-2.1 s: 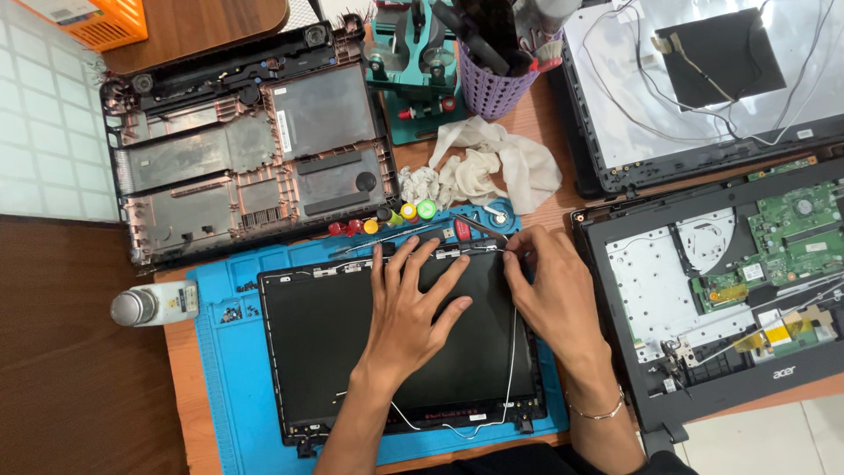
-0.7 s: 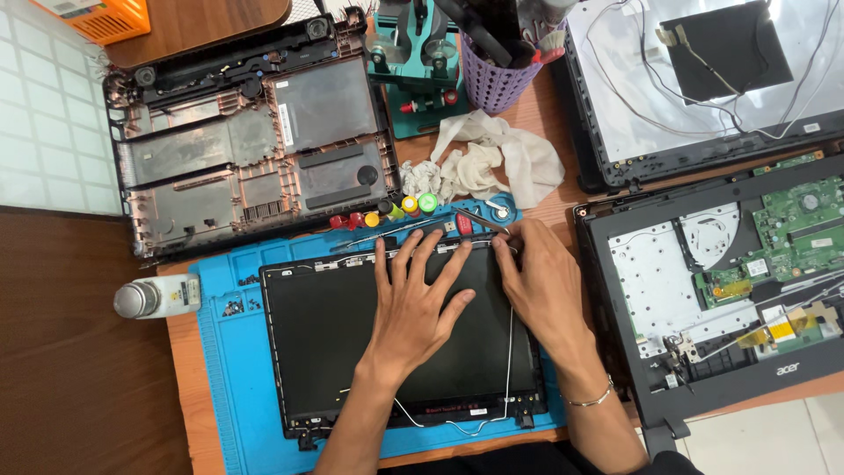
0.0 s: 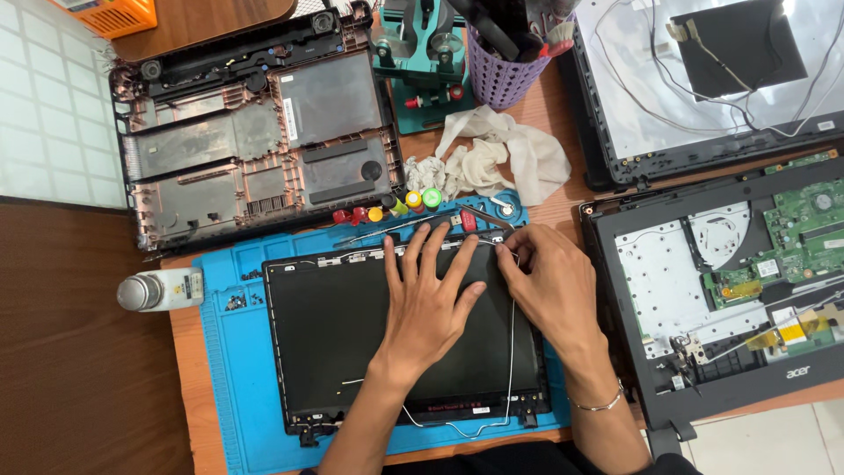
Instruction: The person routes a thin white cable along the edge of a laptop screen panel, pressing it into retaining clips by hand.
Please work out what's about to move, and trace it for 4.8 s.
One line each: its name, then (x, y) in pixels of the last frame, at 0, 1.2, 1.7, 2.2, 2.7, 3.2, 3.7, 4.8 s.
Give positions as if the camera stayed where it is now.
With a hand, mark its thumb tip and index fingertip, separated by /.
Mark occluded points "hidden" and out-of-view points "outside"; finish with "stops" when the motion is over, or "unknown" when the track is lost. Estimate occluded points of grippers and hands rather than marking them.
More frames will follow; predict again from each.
right hand: (501, 248)/(516, 250) (498, 248)/(515, 257) (499, 252)/(514, 257) (502, 243)/(516, 249) (504, 231)/(518, 237) (503, 236)/(519, 234) (502, 247)/(510, 233) (502, 234)/(511, 221)

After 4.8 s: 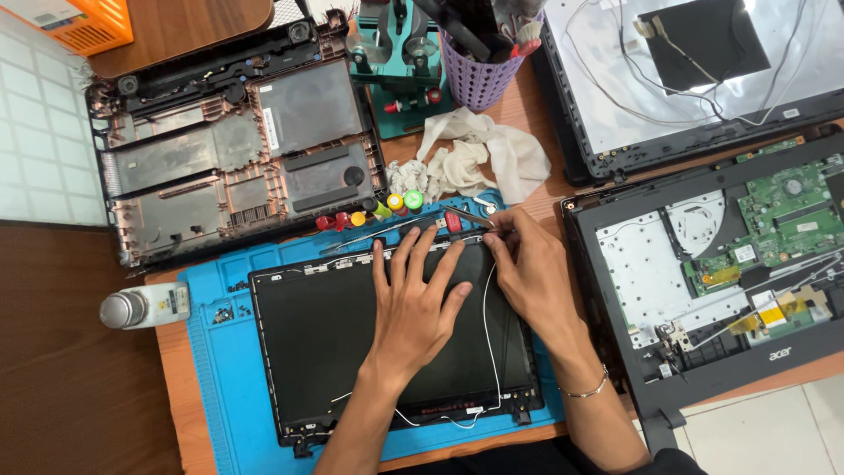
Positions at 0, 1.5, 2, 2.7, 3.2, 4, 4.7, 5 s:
thin white cable: (488, 332) (510, 335) (521, 335) (528, 335) (519, 335) stops
left hand: (468, 286)/(460, 242) (470, 287)/(458, 241) (469, 287)/(458, 239) (468, 284)/(468, 241) (469, 286)/(470, 244) (474, 288)/(469, 239) (486, 285)/(475, 235) (493, 271)/(490, 234)
right hand: (487, 235)/(496, 221) (478, 241)/(488, 232) (485, 246)/(486, 241) (488, 247)/(489, 243) (489, 239)/(498, 234) (495, 240)/(499, 225) (510, 246)/(518, 238) (511, 246)/(517, 242)

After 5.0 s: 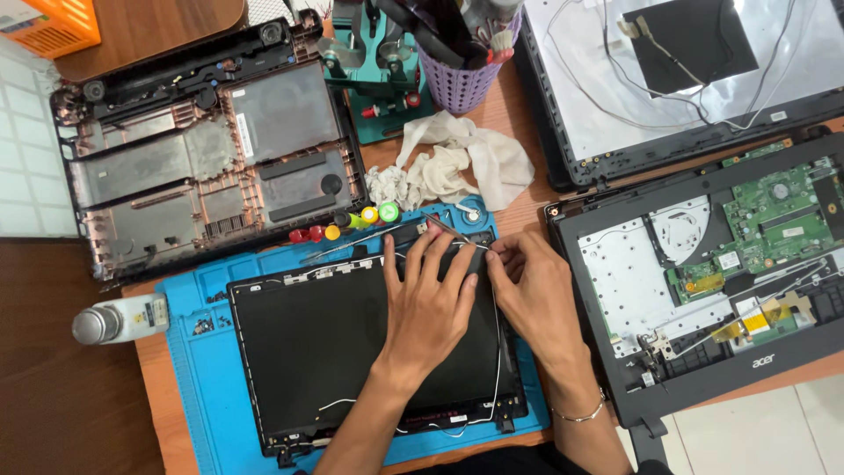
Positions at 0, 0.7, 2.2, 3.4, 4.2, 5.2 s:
left hand: (474, 279)/(470, 242) (474, 279)/(473, 239) (456, 262)/(488, 231) (465, 272)/(483, 232) (460, 266)/(488, 230) (450, 273)/(482, 232)
right hand: (492, 254)/(499, 249) (493, 243)/(498, 237) (497, 274)/(493, 250) (496, 272)/(493, 244) stops

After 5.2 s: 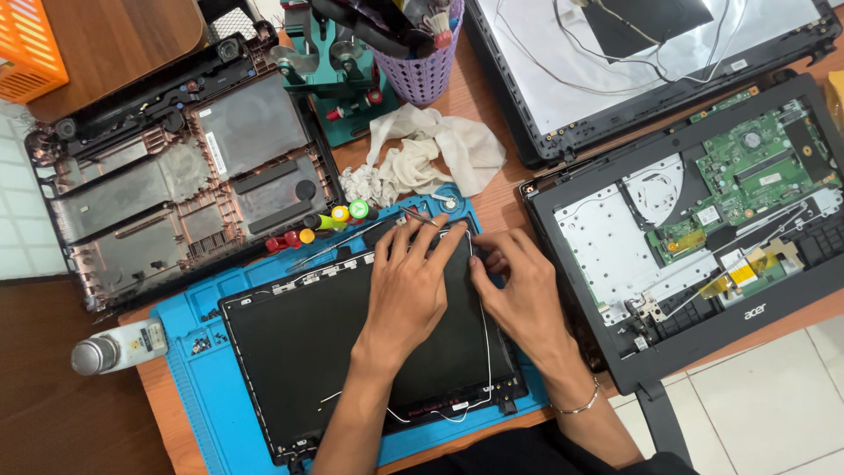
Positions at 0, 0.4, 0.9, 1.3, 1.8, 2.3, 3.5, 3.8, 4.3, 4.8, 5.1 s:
right hand: (473, 260)/(477, 240) (470, 262)/(483, 249) (473, 253)/(478, 237) (471, 258)/(472, 235) (473, 269)/(468, 245) (477, 275)/(472, 250) (480, 305)/(490, 298) (480, 315)/(496, 310) (487, 312)/(497, 306) (488, 306)/(502, 301) (483, 304)/(498, 297)

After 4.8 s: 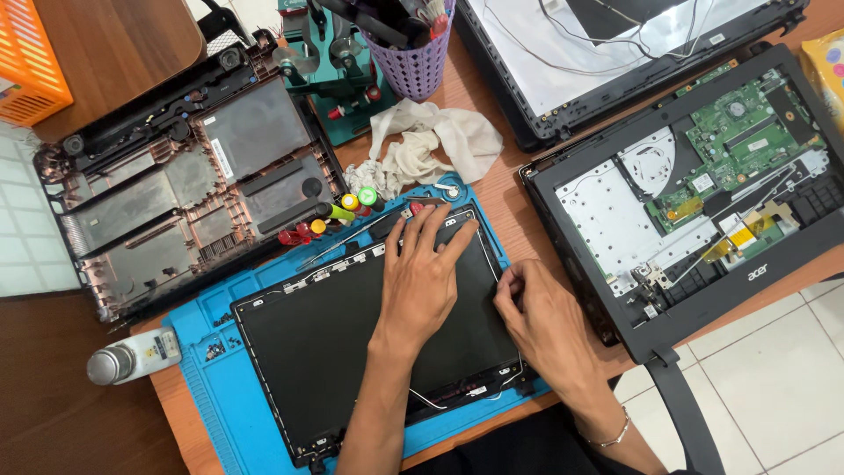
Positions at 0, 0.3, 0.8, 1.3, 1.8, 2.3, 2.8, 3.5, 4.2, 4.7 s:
right hand: (499, 287)/(512, 282) (494, 286)/(508, 278) (498, 276)/(510, 274) (489, 255)/(497, 245) (487, 245)/(497, 240) (489, 238)/(500, 234) (493, 234)/(503, 234) (486, 245)/(493, 241) (488, 252)/(488, 239) (495, 253)/(495, 238)

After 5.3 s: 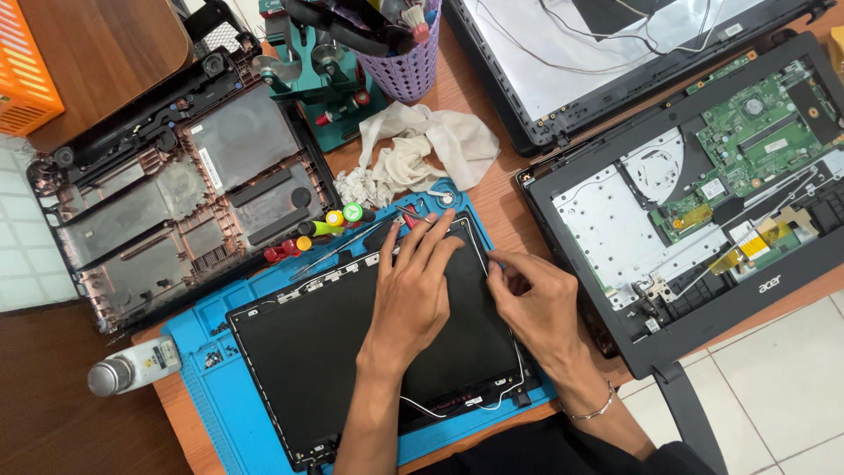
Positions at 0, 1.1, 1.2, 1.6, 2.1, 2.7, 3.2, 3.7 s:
left hand: (435, 274)/(460, 244) (442, 273)/(477, 254) (443, 273)/(477, 255) (446, 274)/(477, 257) (448, 282)/(475, 256) (449, 278)/(481, 263) (453, 281)/(485, 266) (453, 288)/(486, 269)
right hand: (493, 266)/(493, 251) (493, 294)/(487, 272) (493, 295)/(486, 271) (492, 295)/(486, 268) (503, 293)/(496, 270) (502, 299)/(496, 278) (511, 298)/(503, 274) (512, 308)/(503, 285)

